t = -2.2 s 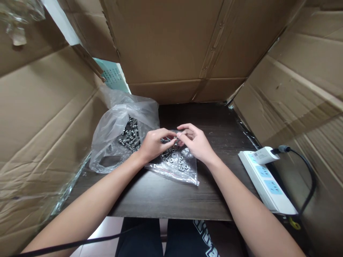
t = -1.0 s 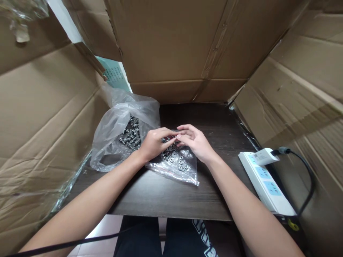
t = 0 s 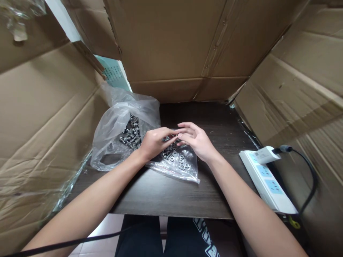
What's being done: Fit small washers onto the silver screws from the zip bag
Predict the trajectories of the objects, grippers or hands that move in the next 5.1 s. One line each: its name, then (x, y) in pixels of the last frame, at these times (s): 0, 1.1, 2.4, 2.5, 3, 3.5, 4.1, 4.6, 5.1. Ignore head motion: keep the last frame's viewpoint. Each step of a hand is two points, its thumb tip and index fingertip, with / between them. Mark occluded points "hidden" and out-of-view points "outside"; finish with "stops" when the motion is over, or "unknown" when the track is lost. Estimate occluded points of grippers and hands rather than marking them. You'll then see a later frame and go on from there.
right hand: (177, 134)/(178, 126) (175, 136)/(177, 129) (177, 132)/(178, 129) (180, 127)/(180, 132) (177, 134)/(177, 128) (177, 132)/(178, 131) (176, 134)/(175, 130) (180, 128)/(178, 133) (178, 134)/(177, 128)

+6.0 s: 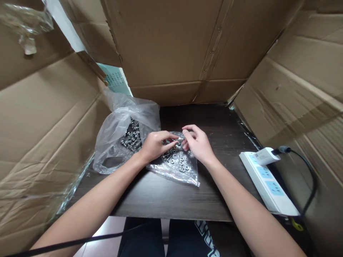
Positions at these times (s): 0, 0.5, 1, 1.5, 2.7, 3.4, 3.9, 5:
right hand: (180, 131)/(182, 129) (175, 138)/(176, 133) (179, 131)/(179, 136) (176, 137)/(176, 134) (178, 133)/(178, 133) (175, 136)/(179, 132) (175, 134)/(179, 135) (176, 133)/(177, 136)

